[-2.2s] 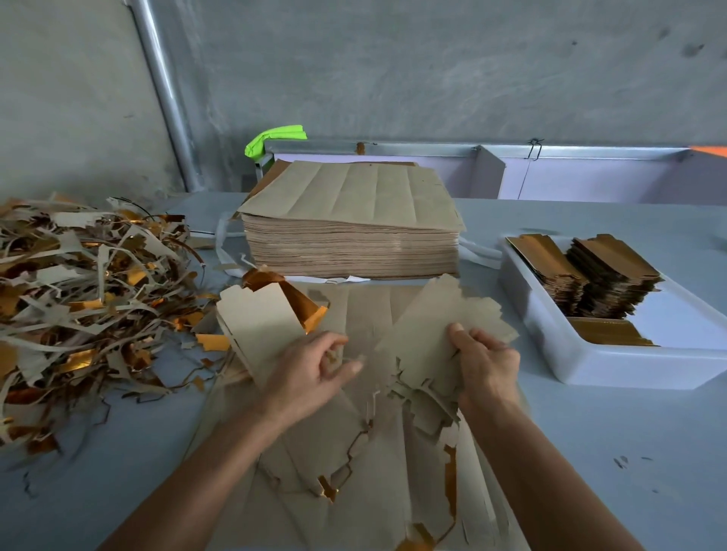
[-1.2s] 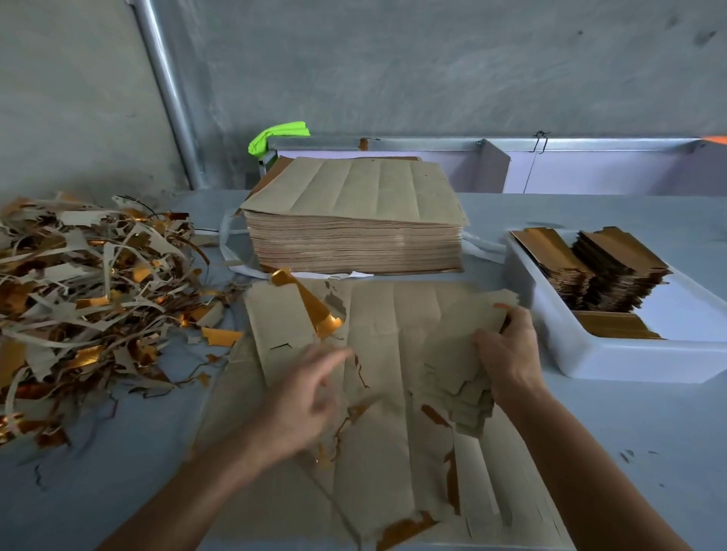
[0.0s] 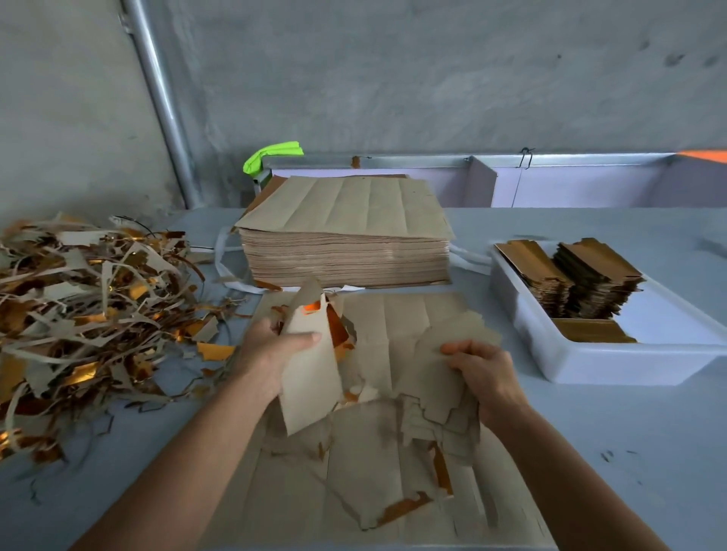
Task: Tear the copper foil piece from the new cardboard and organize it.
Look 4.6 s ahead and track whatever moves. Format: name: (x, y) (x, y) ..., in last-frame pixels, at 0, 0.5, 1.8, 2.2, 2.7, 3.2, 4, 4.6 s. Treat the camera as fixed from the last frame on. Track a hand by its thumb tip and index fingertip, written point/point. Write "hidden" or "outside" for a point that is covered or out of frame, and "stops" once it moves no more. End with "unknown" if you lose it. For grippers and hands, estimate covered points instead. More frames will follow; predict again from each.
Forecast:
stack of copper foil card pieces: (441, 384) (460, 352) (420, 403) (450, 359) (507, 351) (438, 373) (440, 418) (460, 395)
torn die-cut cardboard remnant: (312, 364) (339, 342) (368, 334) (351, 309) (327, 327) (358, 318) (382, 348) (319, 320)
left hand: (320, 339)/(298, 328) (339, 302)/(340, 286) (358, 310)/(352, 304) (301, 299)/(302, 297) (264, 307)/(268, 299) (327, 324)/(334, 295) (394, 350)/(376, 346) (290, 300)/(299, 299)
right hand: (446, 360)/(441, 352) (456, 330)/(444, 323) (386, 373)/(389, 377) (461, 335)/(461, 344) (521, 330)/(519, 339) (440, 350)/(423, 332) (387, 360)/(396, 365) (466, 368)/(466, 366)

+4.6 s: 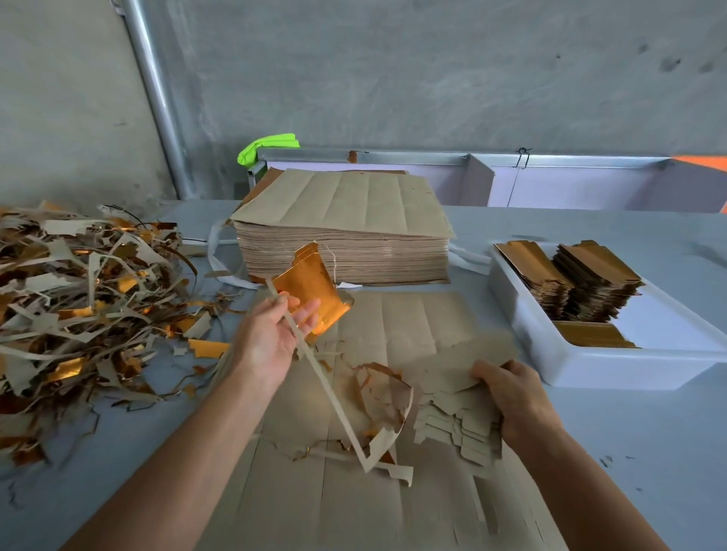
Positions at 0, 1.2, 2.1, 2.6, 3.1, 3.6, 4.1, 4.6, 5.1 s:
stack of copper foil card pieces: (460, 398) (481, 373) (452, 415) (446, 435) (461, 355) (466, 345) (445, 338) (462, 341) (490, 351)
torn die-cut cardboard remnant: (318, 318) (336, 356) (382, 373) (358, 405) (345, 407) (355, 404) (365, 413) (378, 424) (369, 413)
left hand: (288, 297)/(297, 296) (326, 328)/(334, 314) (365, 336)/(373, 355) (400, 323)/(385, 336) (248, 299)/(247, 318) (293, 323)/(266, 296) (375, 354)/(370, 363) (436, 374)/(390, 275) (373, 359)/(366, 340)
right hand: (467, 370)/(467, 368) (476, 344)/(464, 326) (414, 340)/(412, 360) (401, 363)/(391, 363) (462, 329)/(464, 331) (472, 317)/(478, 314) (459, 304)/(455, 309) (472, 313)/(462, 311) (500, 315)/(503, 319)

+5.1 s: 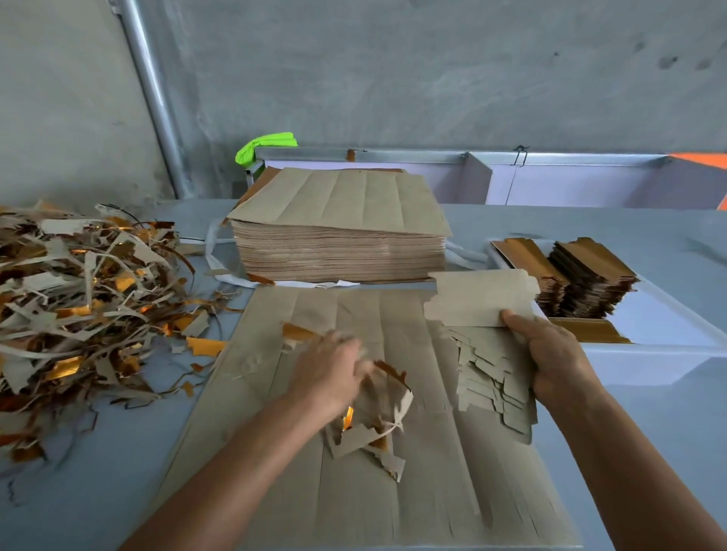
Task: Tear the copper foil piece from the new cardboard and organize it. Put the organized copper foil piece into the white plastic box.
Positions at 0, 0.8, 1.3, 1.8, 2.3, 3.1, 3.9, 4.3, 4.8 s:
stack of copper foil card pieces: (485, 347) (418, 362) (428, 322) (395, 331) (391, 339) (393, 377) (399, 383) (399, 380) (388, 349)
torn die-cut cardboard remnant: (366, 409) (254, 368) stops
left hand: (369, 355)/(362, 337) (377, 299)/(346, 294) (414, 348)/(414, 326) (402, 351)/(386, 316) (374, 362)/(377, 341) (360, 327)/(359, 358) (360, 343)/(370, 364) (388, 371)/(372, 355) (361, 335)/(357, 335)
right hand: (495, 311)/(498, 315) (426, 350)/(434, 337) (432, 340)/(443, 294) (401, 354)/(401, 323) (413, 340)/(405, 338) (419, 381)/(420, 381) (444, 342)/(435, 384) (446, 336)/(433, 381) (444, 342)/(433, 345)

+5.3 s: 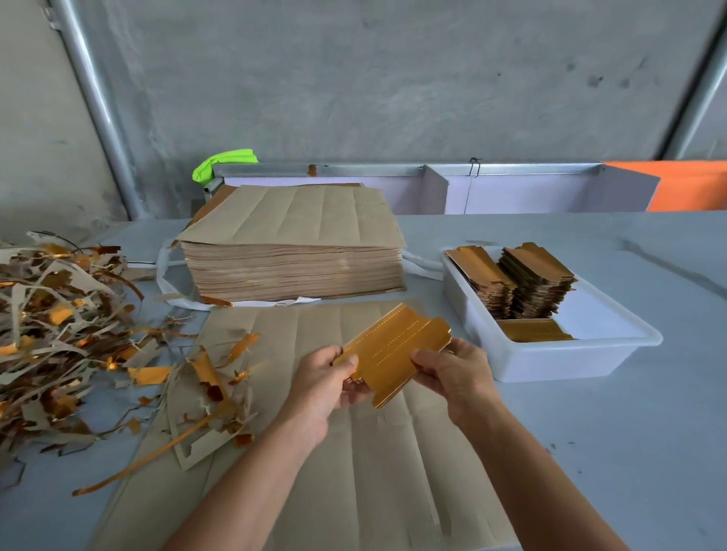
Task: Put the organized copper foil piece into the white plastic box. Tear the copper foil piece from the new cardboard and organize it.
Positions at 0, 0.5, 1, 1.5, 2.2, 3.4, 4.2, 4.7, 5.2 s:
stack of copper foil card pieces: (392, 351) (450, 319) (533, 275) (542, 295) (545, 329) (529, 329) stops
torn die-cut cardboard remnant: (207, 398) (207, 398) (207, 398) (207, 398) (207, 398) (207, 398) (161, 364) (137, 357) (132, 344)
left hand: (353, 356)/(359, 355) (417, 332)/(422, 322) (508, 295)/(497, 281) (519, 311)/(512, 296) (507, 331)/(513, 326) (425, 427)/(409, 357) (173, 372)/(187, 357) (153, 372)/(132, 341) (175, 377)/(177, 336)
right hand: (408, 354)/(421, 340) (471, 322)/(481, 313) (559, 284)/(571, 278) (566, 307)/(575, 299) (561, 337)/(572, 322) (518, 299)/(519, 316) (250, 398)/(260, 358) (149, 346)/(171, 331) (187, 350)/(172, 353)

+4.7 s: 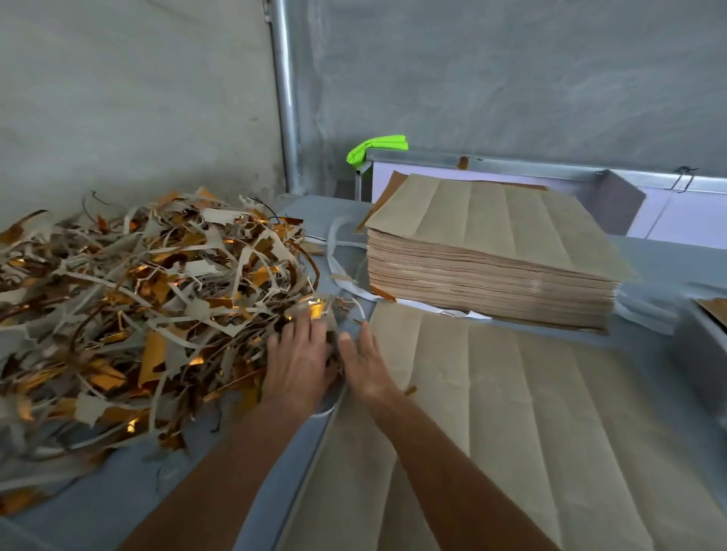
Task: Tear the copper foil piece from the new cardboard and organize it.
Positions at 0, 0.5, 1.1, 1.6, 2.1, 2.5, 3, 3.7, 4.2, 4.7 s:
torn die-cut cardboard remnant: (316, 335) (306, 319) hidden hidden hidden hidden hidden hidden hidden hidden
large die-cut cardboard sheet: (483, 437) (483, 437) (483, 437) (483, 437) (483, 437) (483, 437) (479, 458) (480, 466) (487, 471) (488, 476)
left hand: (333, 357)/(320, 322) (352, 369)/(358, 327) (365, 343)/(358, 322) (500, 451)/(473, 394) (512, 464)/(466, 438) (512, 468)/(478, 401) (514, 471)/(476, 403) outside outside outside
right hand: (339, 333)/(353, 320) (370, 346)/(354, 345) (413, 373)/(406, 352) (601, 460)/(619, 431) (664, 511)/(690, 476) (726, 534)/(712, 519) outside (726, 515)/(716, 494) (726, 504)/(721, 512) outside/(722, 504)

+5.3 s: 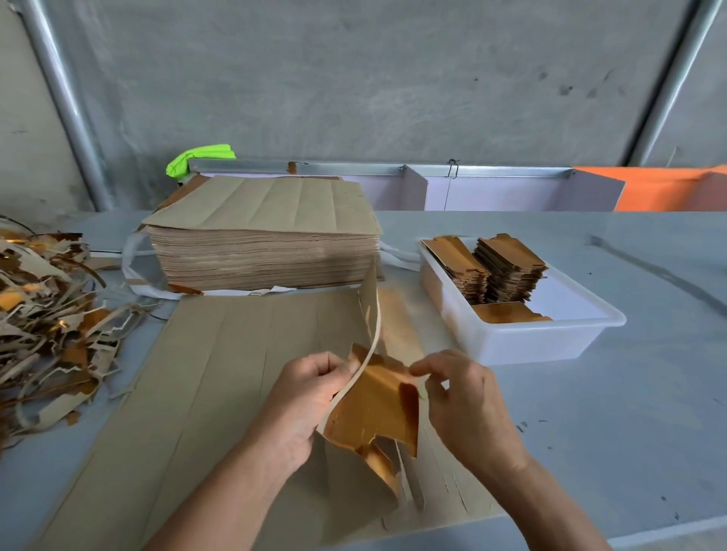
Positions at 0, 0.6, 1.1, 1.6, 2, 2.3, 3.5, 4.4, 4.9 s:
single copper foil card piece: (375, 407) (377, 457) (386, 418) (415, 377) (430, 353) (386, 314) (378, 322) (370, 330) (393, 331)
left hand: (361, 353)/(362, 380) (388, 364)/(364, 380) (366, 364)/(379, 372) (339, 354)/(349, 358) (342, 367)/(357, 367) (364, 342)/(373, 354) (319, 362)/(331, 374) (336, 343)/(343, 351) (322, 343)/(329, 347)
right hand: (418, 375)/(403, 364) (339, 419)/(349, 387) (353, 390)/(378, 367) (427, 385)/(416, 364) (448, 344)/(441, 306) (370, 367)/(371, 352) (385, 353)/(380, 354) (360, 344)/(359, 335) (404, 329)/(398, 333)

